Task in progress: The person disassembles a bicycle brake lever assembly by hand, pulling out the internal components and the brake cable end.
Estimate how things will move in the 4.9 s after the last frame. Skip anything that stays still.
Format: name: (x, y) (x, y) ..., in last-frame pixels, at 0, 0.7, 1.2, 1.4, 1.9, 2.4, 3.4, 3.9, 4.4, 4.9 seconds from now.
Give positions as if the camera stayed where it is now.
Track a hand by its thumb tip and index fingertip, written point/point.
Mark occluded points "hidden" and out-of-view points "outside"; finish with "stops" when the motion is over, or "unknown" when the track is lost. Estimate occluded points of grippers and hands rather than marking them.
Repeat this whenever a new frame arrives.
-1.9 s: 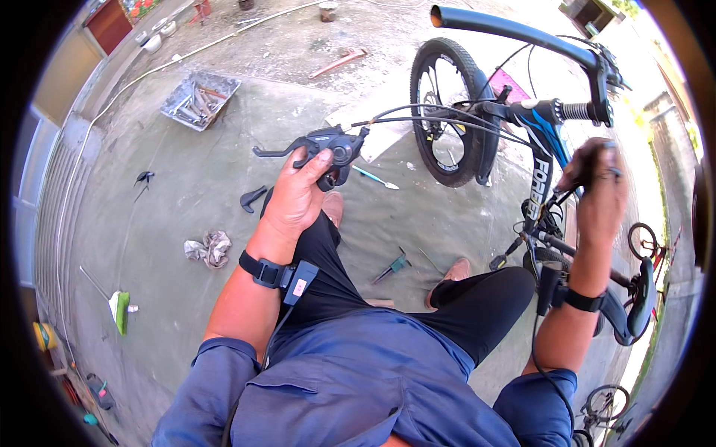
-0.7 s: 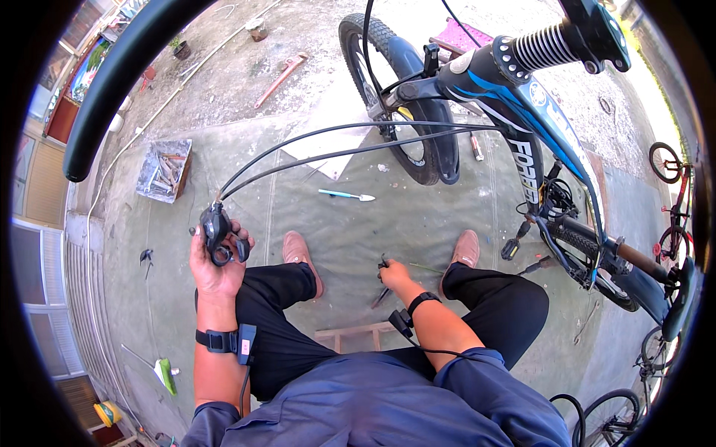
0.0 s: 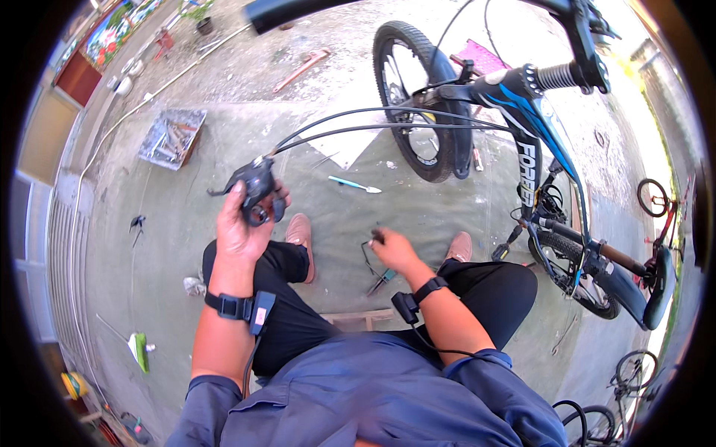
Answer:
black brake lever and shifter assembly with cables: (256, 188) (267, 195) (276, 200) (280, 206) (284, 204) (302, 216) (335, 233) (327, 235) stops
left hand: (235, 182)/(264, 168) (268, 202)/(274, 176) (280, 212)/(286, 184) (283, 217)/(289, 190) (286, 217)/(290, 187) (319, 243)/(294, 193) (286, 263)/(331, 265) (307, 279)/(343, 280) stops
right hand: (371, 241)/(375, 234) (315, 168)/(305, 157) (336, 180)/(320, 169) (347, 188)/(327, 176) (351, 199)/(349, 177) (316, 220)/(314, 187) (350, 232)/(345, 204) (339, 228)/(330, 203) (332, 224)/(325, 199) (332, 220)/(324, 198)

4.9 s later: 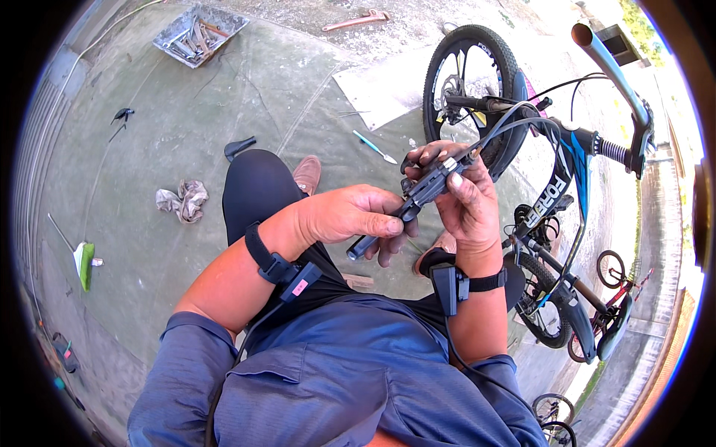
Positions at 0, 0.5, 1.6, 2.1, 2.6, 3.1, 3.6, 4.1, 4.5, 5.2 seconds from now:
black brake lever and shifter assembly with cables: (428, 184) (422, 181) (419, 152) (432, 150) (434, 153) (434, 155) (433, 155) (427, 156) (420, 156) (416, 177)
left hand: (399, 225)/(411, 235) (391, 194)/(405, 226) (396, 194)/(392, 182) (378, 165)/(383, 162) (378, 160)/(378, 160) (376, 159)/(377, 161) (377, 158)/(377, 159) (374, 156)/(375, 157) (351, 136)/(353, 124) (400, 225)/(404, 148)
right hand: (455, 177)/(441, 153) (444, 164)/(434, 144) (399, 170)/(418, 147) (430, 175)/(431, 138) (435, 181)/(431, 141) (435, 183)/(431, 137) (434, 183)/(431, 136) (425, 185)/(426, 140) (415, 182)/(425, 141) (395, 198)/(430, 162)

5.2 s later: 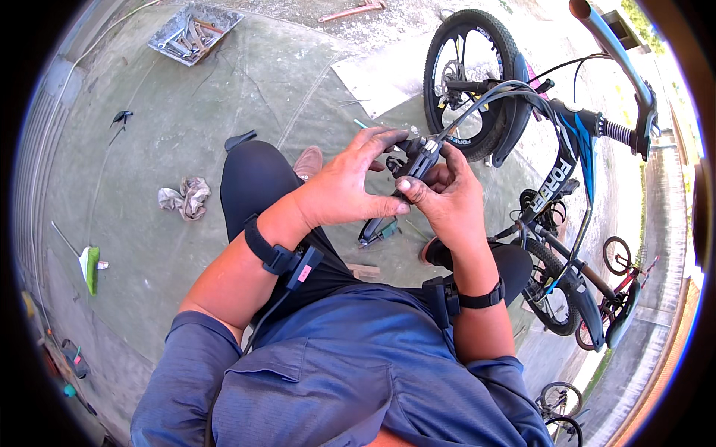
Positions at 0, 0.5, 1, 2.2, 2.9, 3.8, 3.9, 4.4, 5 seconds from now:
black brake lever and shifter assembly with cables: (418, 162) (422, 166) (424, 176) (445, 159) (440, 152) (430, 137) (428, 137) (429, 129) (473, 139)
left hand: (404, 211)/(405, 133) (403, 209)/(406, 142) (401, 217)/(410, 155) (396, 196)/(397, 199) (399, 188)/(400, 184) (397, 171)/(393, 174) (397, 171)/(390, 176) (385, 148)/(375, 133) (425, 109)/(419, 130)
right hand: (398, 183)/(433, 147) (409, 186)/(431, 152) (425, 192)/(436, 151) (439, 154)/(448, 137) (447, 137)/(447, 133) (443, 116)/(437, 118) (439, 115)/(433, 118) (455, 115)/(447, 105) (461, 162)/(480, 115)

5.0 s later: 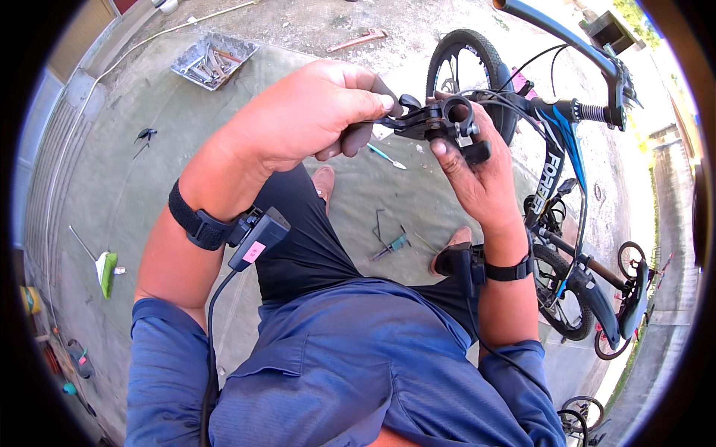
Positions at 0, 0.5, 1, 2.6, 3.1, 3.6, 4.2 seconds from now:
black brake lever and shifter assembly with cables: (436, 121) (458, 139) (464, 147) (448, 125) (451, 125) (450, 124) (451, 130)
left hand: (391, 98)/(393, 118) (404, 81)/(406, 88) (401, 77)/(405, 87) (410, 99)/(402, 106) (419, 104)/(408, 111) (415, 103)/(406, 111) (421, 112)/(409, 117)
right hand: (432, 143)/(444, 105) (463, 128)/(459, 123) (470, 128)/(463, 139) (438, 150)/(451, 108) (479, 159)/(483, 159) (488, 154)/(482, 152) (485, 154)/(476, 141)

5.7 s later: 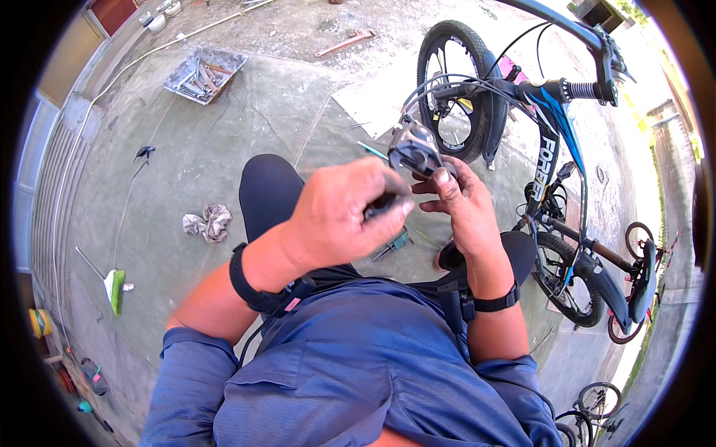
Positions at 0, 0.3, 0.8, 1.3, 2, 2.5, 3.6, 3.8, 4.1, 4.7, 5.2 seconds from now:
black brake lever and shifter assembly with cables: (414, 151) (415, 185) (420, 192) (422, 193) (419, 183) (424, 181) (423, 198) (426, 198) (428, 198) (435, 197) (438, 200)
left hand: (403, 208)/(399, 192) (397, 262)/(399, 239) (398, 212)/(389, 187) (404, 209)/(404, 190) (403, 212)/(401, 184) (408, 221)/(413, 194) (389, 188)/(390, 165) (391, 190)/(389, 166) (396, 191)/(392, 167) (409, 203)/(399, 175) (394, 199)/(396, 177)
right hand: (433, 171)/(427, 162) (412, 195)/(416, 176) (413, 212)/(424, 177) (416, 212)/(427, 177) (420, 201)/(426, 166) (412, 207)/(424, 158) (441, 206)/(428, 163) (448, 203)/(428, 164) (456, 191)/(428, 164) (463, 171)/(428, 162) (466, 171)/(423, 165)

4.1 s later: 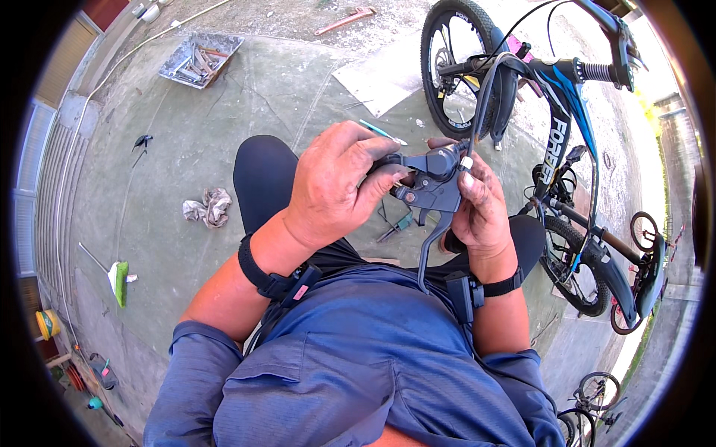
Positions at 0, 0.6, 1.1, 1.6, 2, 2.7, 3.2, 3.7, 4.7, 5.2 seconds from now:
left hand: (399, 173)/(394, 146) (413, 186)/(402, 154) (396, 182)/(399, 157) (395, 186)/(396, 162) (402, 195)/(394, 159) (434, 236)/(399, 146) (425, 237)/(403, 161) (423, 239)/(405, 166) (419, 231)/(404, 160) (429, 167)/(436, 167)
right hand: (465, 173)/(433, 143) (472, 151)/(434, 140) (475, 151)/(428, 144) (470, 152)/(429, 145) (469, 146)/(429, 142) (473, 144)/(435, 141) (460, 148)/(428, 146) (457, 148)/(427, 150) (422, 201)/(430, 148) (422, 194)/(452, 155)

